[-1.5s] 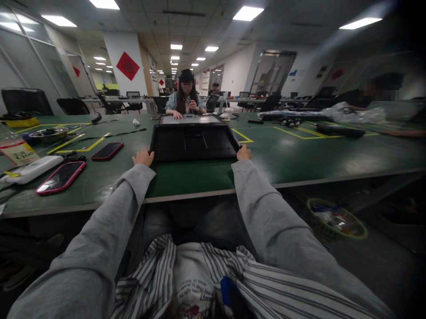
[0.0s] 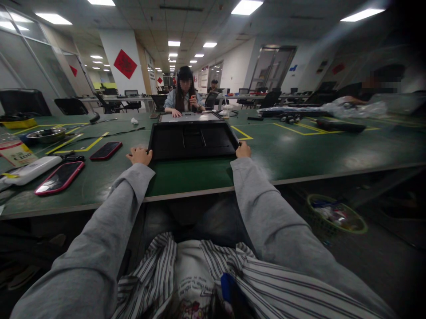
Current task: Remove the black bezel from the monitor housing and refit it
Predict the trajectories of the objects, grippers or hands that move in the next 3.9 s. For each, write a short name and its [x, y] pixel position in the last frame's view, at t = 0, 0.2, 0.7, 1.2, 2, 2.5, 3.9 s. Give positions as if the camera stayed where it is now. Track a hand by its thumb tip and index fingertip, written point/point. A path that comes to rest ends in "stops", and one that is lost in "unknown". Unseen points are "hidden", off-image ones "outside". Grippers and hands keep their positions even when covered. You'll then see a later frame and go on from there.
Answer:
left hand: [152, 150]/[149, 152] [152, 151]/[149, 153] [151, 151]/[148, 154] [155, 145]/[148, 140] [192, 150]/[195, 144] [185, 148]/[188, 143] [150, 149]/[149, 148]
right hand: [240, 148]/[240, 142] [240, 148]/[239, 143] [240, 148]/[239, 142] [239, 143]/[240, 138] [198, 146]/[195, 145] [202, 143]/[199, 141] [240, 148]/[239, 143]

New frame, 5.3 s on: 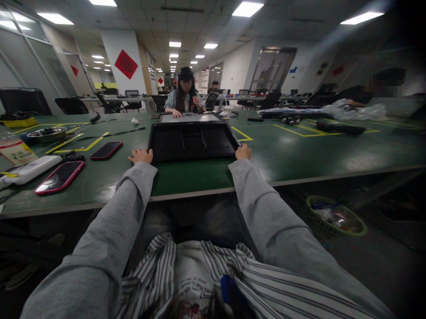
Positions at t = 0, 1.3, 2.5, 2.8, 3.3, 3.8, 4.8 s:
black rectangular monitor bezel: [193, 141] [193, 140] [193, 141] [193, 141] [193, 140] [193, 141] [243, 141]
black monitor back housing: [193, 142] [193, 142] [193, 142] [193, 142] [193, 142] [193, 142] [244, 142]
left hand: [151, 149]/[148, 153] [152, 150]/[147, 148] [151, 150]/[149, 148] [152, 150]/[147, 145] [152, 151]/[150, 146] [151, 151]/[150, 146] [180, 145]/[181, 143]
right hand: [240, 148]/[241, 145] [240, 149]/[240, 145] [241, 150]/[240, 145] [241, 150]/[241, 144] [239, 149]/[240, 144] [242, 148]/[244, 143] [197, 148]/[197, 143]

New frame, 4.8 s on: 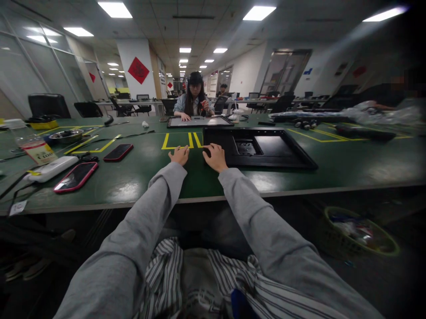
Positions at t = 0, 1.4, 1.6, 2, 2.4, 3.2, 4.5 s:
black rectangular monitor bezel: [254, 146] [312, 147] [312, 146] [302, 148] [230, 147] [205, 146] [203, 140]
black monitor back housing: [254, 147] [312, 148] [312, 147] [302, 148] [230, 147] [205, 147] [201, 147]
left hand: [188, 149]/[189, 147] [166, 153]/[167, 153] [166, 154]/[168, 153] [168, 153]/[170, 152] [172, 150]/[173, 147] [163, 151]/[160, 149] [156, 149]/[154, 146]
right hand: [205, 153]/[205, 147] [263, 158]/[266, 146] [264, 159]/[265, 148] [251, 158]/[251, 148] [181, 159]/[182, 149] [252, 153]/[256, 149] [251, 149]/[251, 144]

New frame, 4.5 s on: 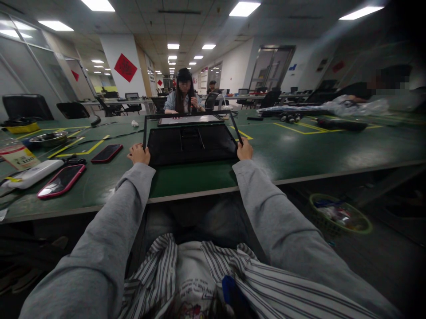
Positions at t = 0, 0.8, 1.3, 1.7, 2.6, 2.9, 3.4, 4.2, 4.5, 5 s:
black rectangular monitor bezel: [193, 136] [192, 135] [191, 130] [192, 120] [192, 140] [192, 143] stops
left hand: [146, 148]/[144, 145] [145, 145]/[143, 141] [144, 143]/[141, 138] [141, 142]/[135, 133] [147, 149]/[147, 148] stops
right hand: [240, 143]/[240, 138] [240, 144]/[240, 139] [243, 139]/[245, 133] [248, 137]/[251, 128] [238, 144]/[238, 141] stops

